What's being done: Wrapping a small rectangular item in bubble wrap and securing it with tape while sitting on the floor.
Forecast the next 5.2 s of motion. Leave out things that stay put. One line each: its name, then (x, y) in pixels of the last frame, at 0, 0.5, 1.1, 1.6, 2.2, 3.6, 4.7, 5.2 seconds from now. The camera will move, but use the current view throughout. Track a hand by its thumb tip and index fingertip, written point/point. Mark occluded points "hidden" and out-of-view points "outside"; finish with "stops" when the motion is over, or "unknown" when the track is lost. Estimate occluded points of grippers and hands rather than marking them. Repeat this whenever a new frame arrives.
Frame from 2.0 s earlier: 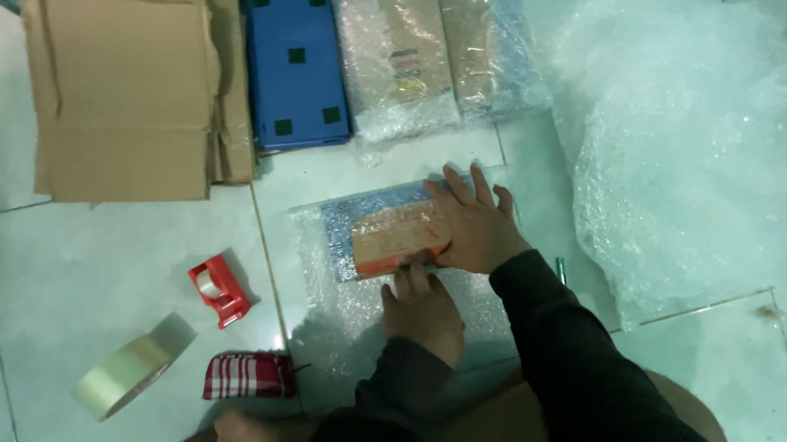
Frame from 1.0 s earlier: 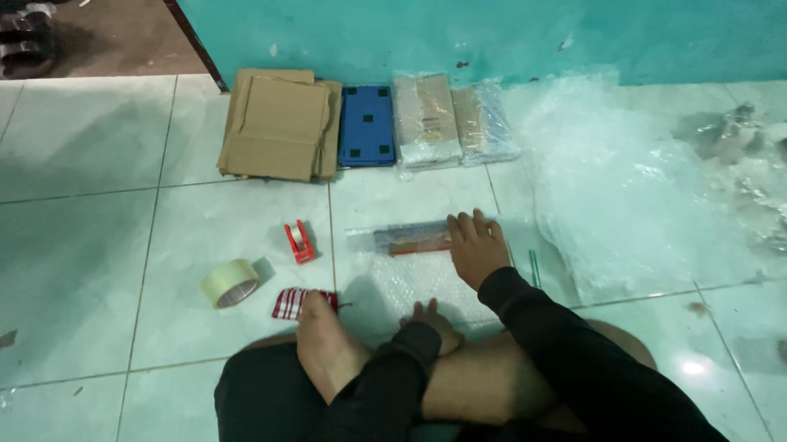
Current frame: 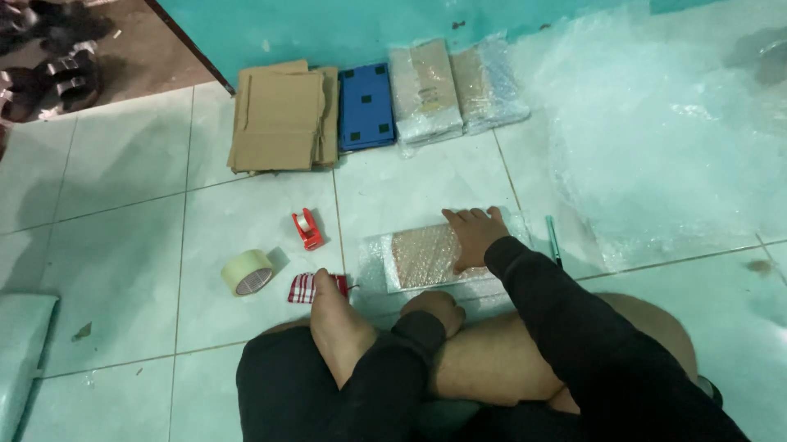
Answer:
flat box in bubble wrap: (437, 254) (435, 237) (427, 248) (426, 245) (423, 235) (444, 292) (435, 263) (450, 248)
left hand: (460, 309)/(452, 295) (444, 307)/(443, 280) (442, 305)/(444, 281) (441, 302)/(434, 263) (441, 300)/(438, 273) (407, 291)/(406, 289) (410, 286)/(404, 272) (256, 230)/(251, 227)
right hand: (456, 274)/(447, 213) (453, 248)/(451, 203) (456, 250)/(446, 232) (457, 241)/(442, 220) (449, 229)/(436, 207) (471, 280)/(449, 256) (461, 272)/(454, 256) (353, 245)/(357, 230)

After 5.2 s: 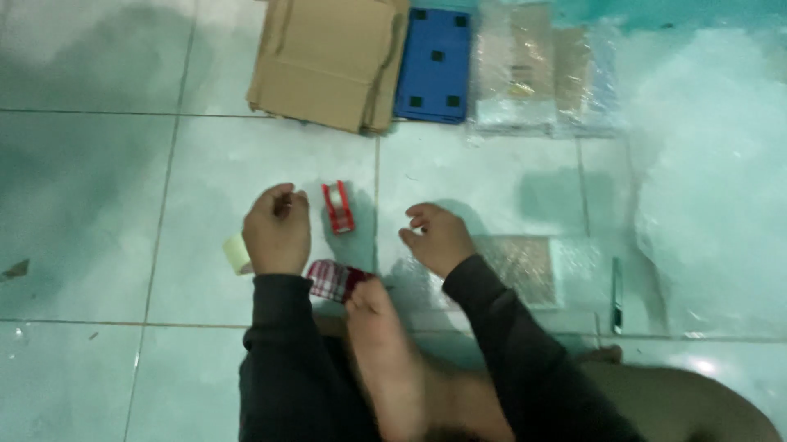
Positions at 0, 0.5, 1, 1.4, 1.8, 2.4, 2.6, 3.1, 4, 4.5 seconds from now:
flat box in bubble wrap: (507, 271) (507, 271) (507, 271) (507, 271) (507, 271) (507, 271) (507, 271) (507, 271) (507, 271) (511, 290)
red tape dispenser: (338, 206) (358, 210) (431, 214) (425, 215) (412, 213) (412, 212) (410, 210) (408, 214) (369, 221) (369, 221)
left hand: (299, 198)/(292, 191) (333, 192)/(327, 187) (408, 198)/(412, 182) (416, 199)/(421, 183) (400, 197)/(397, 179) (400, 194)/(391, 178) (415, 201)/(389, 177) (409, 199)/(384, 181) (554, 321)/(527, 298) (574, 362)/(570, 316)
right hand: (404, 236)/(409, 218) (356, 234)/(375, 225) (424, 243)/(443, 227) (438, 224)/(434, 232) (425, 223)/(421, 234) (426, 226)/(423, 241) (426, 226)/(424, 237) (424, 225)/(427, 230) (670, 278)/(663, 270) (615, 284)/(611, 280)

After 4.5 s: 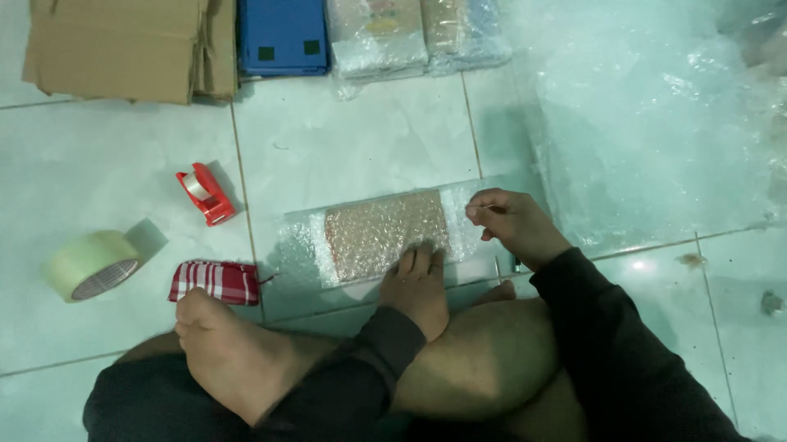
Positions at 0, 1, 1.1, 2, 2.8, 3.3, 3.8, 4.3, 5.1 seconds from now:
red tape dispenser: (205, 194) (205, 194) (205, 194) (205, 194) (218, 189) (239, 181) (248, 176) (241, 181) (215, 179)
left hand: (443, 297)/(438, 253) (441, 289)/(435, 250) (441, 287)/(435, 251) (439, 297)/(436, 262) (175, 170)/(192, 164) (190, 173)/(197, 149) (208, 171)/(204, 154) (211, 166)/(197, 145) (168, 159)/(172, 144)
right hand: (469, 214)/(469, 209) (440, 232)/(435, 207) (440, 232)/(434, 203) (430, 224)/(441, 189) (230, 242)/(254, 204) (237, 224)/(246, 196) (255, 211)/(243, 201) (242, 189)/(239, 207) (229, 209)/(232, 225)

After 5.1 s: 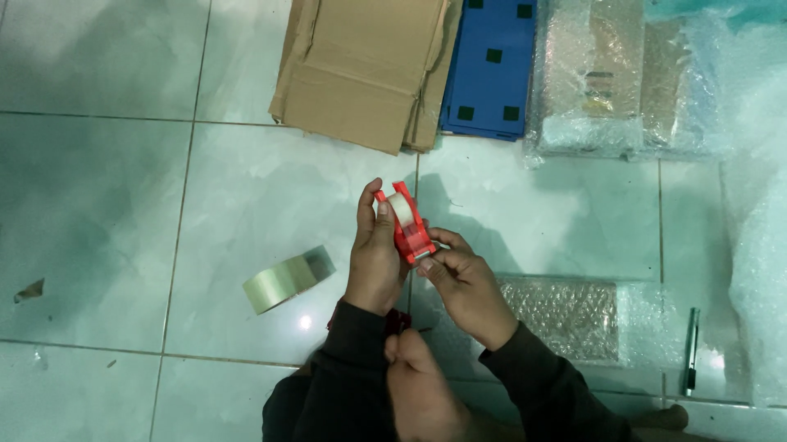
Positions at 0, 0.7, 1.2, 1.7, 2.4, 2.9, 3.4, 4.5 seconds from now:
flat box in bubble wrap: (562, 320) (562, 320) (562, 320) (562, 320) (543, 313) (545, 314) (547, 310) (557, 315)
red tape dispenser: (407, 223) (364, 213) (374, 240) (359, 246) stops
left hand: (382, 204)/(376, 184) (384, 223)/(352, 192) (400, 237)/(338, 204) (572, 431)/(559, 381) (554, 407)/(525, 352) (555, 406)/(525, 346) (547, 395)/(516, 340) (546, 397)/(507, 337)
right hand: (425, 261)/(419, 275) (482, 247)/(482, 242) (584, 321)/(576, 306) (571, 311)/(555, 301) (542, 319)/(537, 316) (537, 319)/(528, 309) (527, 321)/(520, 307) (522, 319)/(522, 283)

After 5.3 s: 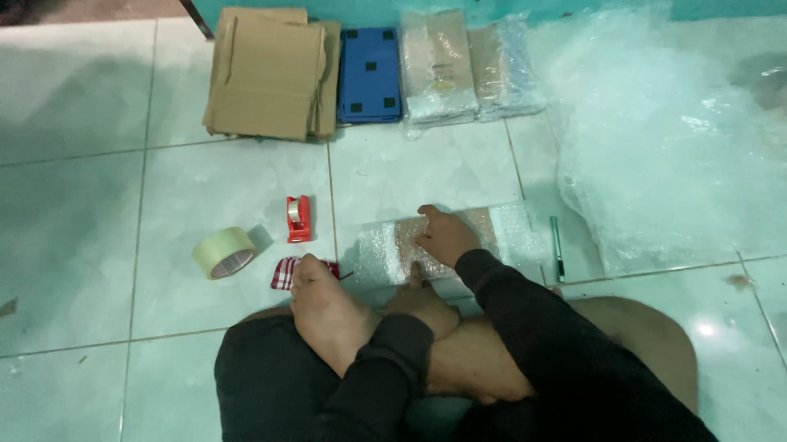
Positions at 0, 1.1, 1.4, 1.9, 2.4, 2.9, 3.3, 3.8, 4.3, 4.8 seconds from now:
flat box in bubble wrap: (445, 243) (463, 290) (463, 290) (437, 252) (452, 214) (479, 215) (480, 229) (480, 241) (481, 250) (478, 254)
left hand: (442, 292)/(426, 264) outside/(422, 393) (531, 384)/(514, 308) (418, 255)/(406, 226) (430, 231)/(406, 208) (464, 212)/(454, 196) (460, 212)/(468, 202) (463, 226)/(473, 219) (467, 229)/(474, 214) (453, 235)/(458, 231)
right hand: (419, 239)/(425, 214) (473, 374)/(493, 346) (444, 345)/(447, 334) (465, 258)/(469, 271) (481, 211)/(487, 203) (505, 226)/(499, 195) (495, 223)/(488, 194) (505, 222)/(498, 208) (515, 237)/(514, 208) (519, 255)/(520, 239)

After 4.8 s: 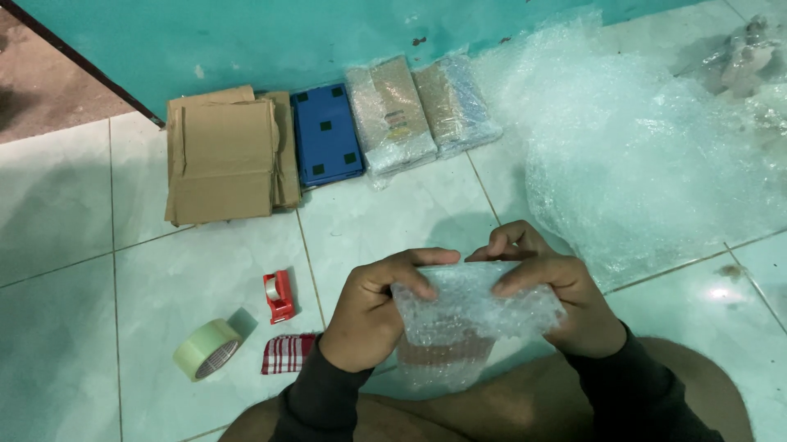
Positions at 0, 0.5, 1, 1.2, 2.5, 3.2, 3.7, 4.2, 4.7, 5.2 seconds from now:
flat box in bubble wrap: (457, 319) (447, 323) (452, 313) (456, 299) (453, 282) (462, 298) (455, 280) stops
red tape dispenser: (279, 296) (279, 296) (279, 296) (279, 296) (279, 296) (283, 303) (391, 278) (413, 245) (417, 235) (406, 231)
left hand: (429, 303)/(431, 303) (407, 311)/(412, 318) (408, 319)/(418, 329) (396, 325)/(425, 315) (412, 259)/(406, 237) (280, 275)/(266, 276) (388, 265)/(379, 262) (396, 240)/(393, 225) (400, 232)/(400, 207) (386, 221)/(381, 199)
right hand: (500, 313)/(496, 300) (543, 303)/(484, 304) (501, 296)/(479, 269) (499, 290)/(481, 261) (459, 239)/(462, 233) (483, 233)/(488, 230) (396, 309)/(411, 284) (417, 274)/(424, 262) (431, 246)/(427, 256) (427, 257)/(425, 270)

